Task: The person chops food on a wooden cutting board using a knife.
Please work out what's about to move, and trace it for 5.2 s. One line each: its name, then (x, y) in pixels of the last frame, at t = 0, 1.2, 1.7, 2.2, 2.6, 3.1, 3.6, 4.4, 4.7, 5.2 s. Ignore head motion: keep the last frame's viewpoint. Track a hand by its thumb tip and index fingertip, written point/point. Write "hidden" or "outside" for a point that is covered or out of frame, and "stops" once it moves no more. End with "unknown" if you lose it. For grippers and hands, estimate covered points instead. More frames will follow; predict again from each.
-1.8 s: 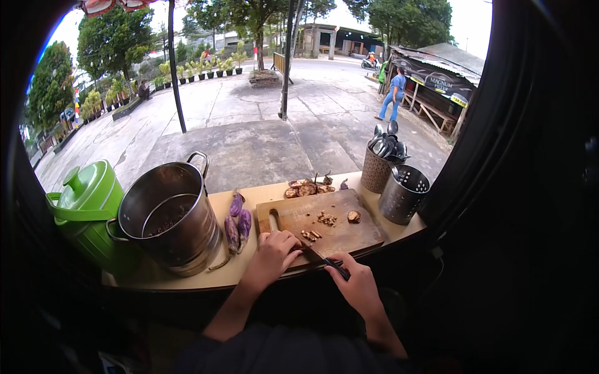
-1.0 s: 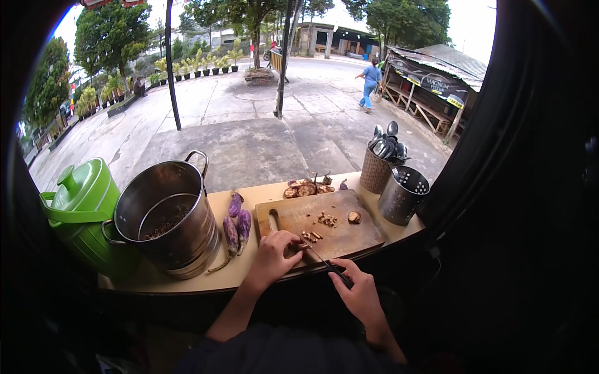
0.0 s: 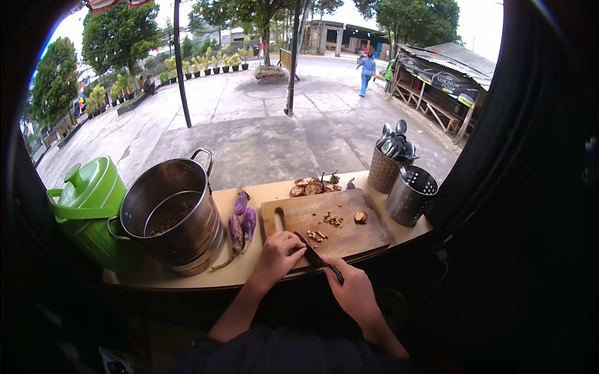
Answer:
left hand: (304, 251)/(301, 248) (303, 253)/(298, 244) (300, 252)/(296, 245) (300, 252)/(296, 245) (300, 253)/(295, 242) (300, 251)/(296, 244) (299, 250)/(295, 243) (298, 251)/(295, 245) (298, 249)/(295, 244) (311, 264)/(315, 249)

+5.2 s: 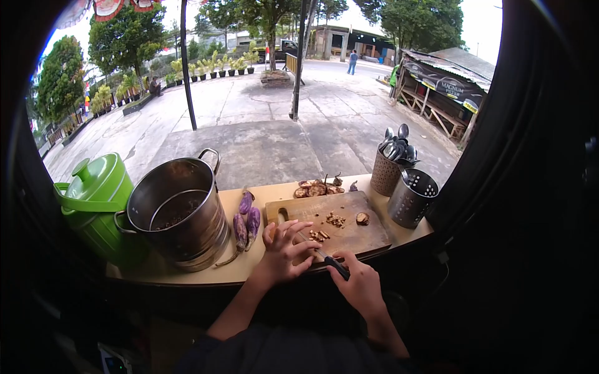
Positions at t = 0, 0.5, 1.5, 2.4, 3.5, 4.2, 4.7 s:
black-handled kitchen knife: (325, 258) (352, 263) (365, 264) (343, 244) (333, 259) stops
short eggplant strips: (320, 235) (320, 235) (322, 233) (311, 239) (305, 243) stops
left hand: (313, 262)/(317, 247) (311, 254)/(309, 236) (322, 236)/(321, 231) (309, 243)/(304, 237) (307, 247)/(302, 240) (307, 249)/(302, 240) (305, 244)/(303, 238)
right hand: (329, 268)/(336, 257) (356, 273)/(364, 264) (369, 276)/(376, 269) (350, 252)/(356, 246) (339, 272)/(341, 259) (339, 270)/(340, 258) (340, 272)/(341, 262)

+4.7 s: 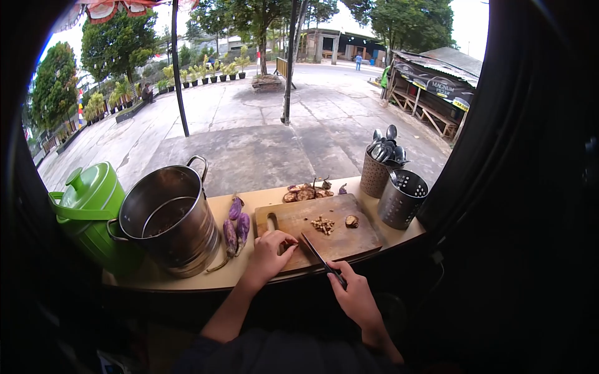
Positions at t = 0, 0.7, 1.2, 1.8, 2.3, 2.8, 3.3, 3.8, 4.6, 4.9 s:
black-handled kitchen knife: (323, 262) (319, 265) (318, 265) (312, 266) (314, 263) (315, 268) (306, 258) (316, 265) (305, 259) (314, 262)
right hand: (330, 275)/(330, 266) (325, 280)/(326, 265) (325, 278)/(325, 264) (319, 279)/(319, 267) (318, 274)/(318, 262) (322, 281)/(322, 267) (312, 272)/(313, 259) (322, 277)/(322, 263) (311, 272)/(312, 260) (319, 273)/(320, 261)

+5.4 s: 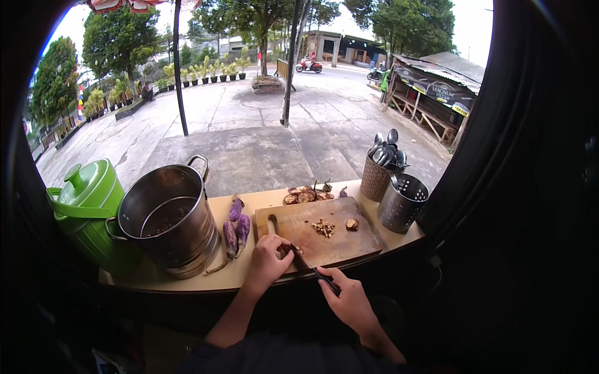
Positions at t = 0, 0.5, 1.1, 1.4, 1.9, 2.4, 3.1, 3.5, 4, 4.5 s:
black-handled kitchen knife: (313, 269) (312, 269) (319, 268) (336, 260) (338, 259) (338, 262) (340, 265) (332, 258) (374, 238) (373, 241)
left hand: (290, 251)/(287, 246) (289, 250)/(286, 247) (292, 249)/(289, 245) (302, 240)/(299, 233) (305, 243)/(318, 234) (310, 249)/(322, 240) (307, 239)/(313, 230) (300, 232)/(303, 227) (327, 232)/(327, 227) (350, 230)/(348, 222)
right hand: (320, 282)/(321, 268) (316, 278)/(317, 266) (330, 281)/(330, 267) (340, 273)/(344, 262) (343, 272)/(347, 260) (342, 273)/(347, 262) (346, 282)/(351, 266) (339, 270)/(343, 256) (380, 252)/(379, 248) (378, 251)/(380, 247)

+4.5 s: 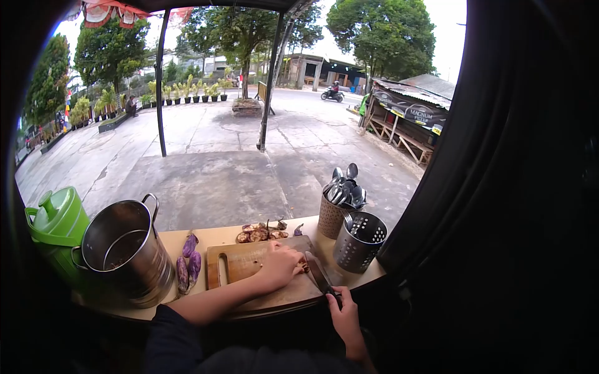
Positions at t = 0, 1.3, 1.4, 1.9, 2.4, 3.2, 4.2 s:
black-handled kitchen knife: (325, 283) (317, 280) (301, 288) (289, 278) (292, 280) (281, 295) (276, 295)
round eggplant slice: (305, 265) (273, 260) (260, 264) (252, 279) stops
left hand: (302, 270)/(300, 262) (269, 260)/(269, 254) (255, 264)/(256, 258) (251, 278)/(249, 272) (255, 267)/(250, 264) (253, 287)/(250, 279) (256, 289)/(253, 283)
right hand: (329, 294)/(333, 289) (324, 295)/(329, 283) (307, 300)/(309, 286) (297, 289)/(297, 276) (301, 295)/(299, 279) (292, 308)/(288, 293) (286, 309)/(280, 293)

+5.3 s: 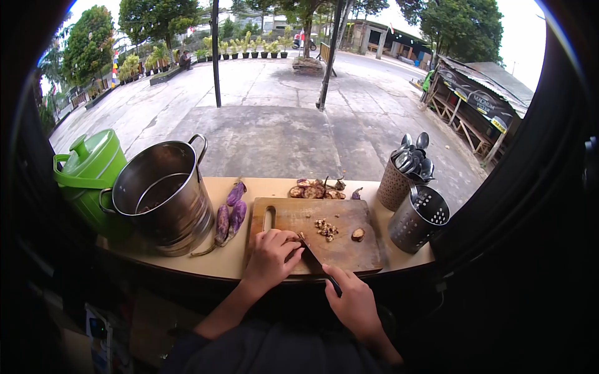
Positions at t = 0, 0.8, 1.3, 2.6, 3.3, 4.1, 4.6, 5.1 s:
black-handled kitchen knife: (320, 266) (315, 267) (308, 252) (311, 263) (311, 261) (313, 267) (308, 255) (315, 255)
left hand: (301, 252)/(298, 245) (300, 253)/(296, 248) (298, 251)/(295, 247) (297, 252)/(293, 248) (296, 251)/(294, 248) (292, 249)/(292, 247) (293, 250)/(292, 248) (289, 246)/(291, 241)
right hand: (326, 282)/(325, 264) (323, 284)/(320, 266) (315, 272)/(313, 255) (316, 279)/(314, 263) (320, 280)/(317, 265) (318, 280)/(315, 261) (314, 273)/(313, 257) (320, 271)/(319, 253)

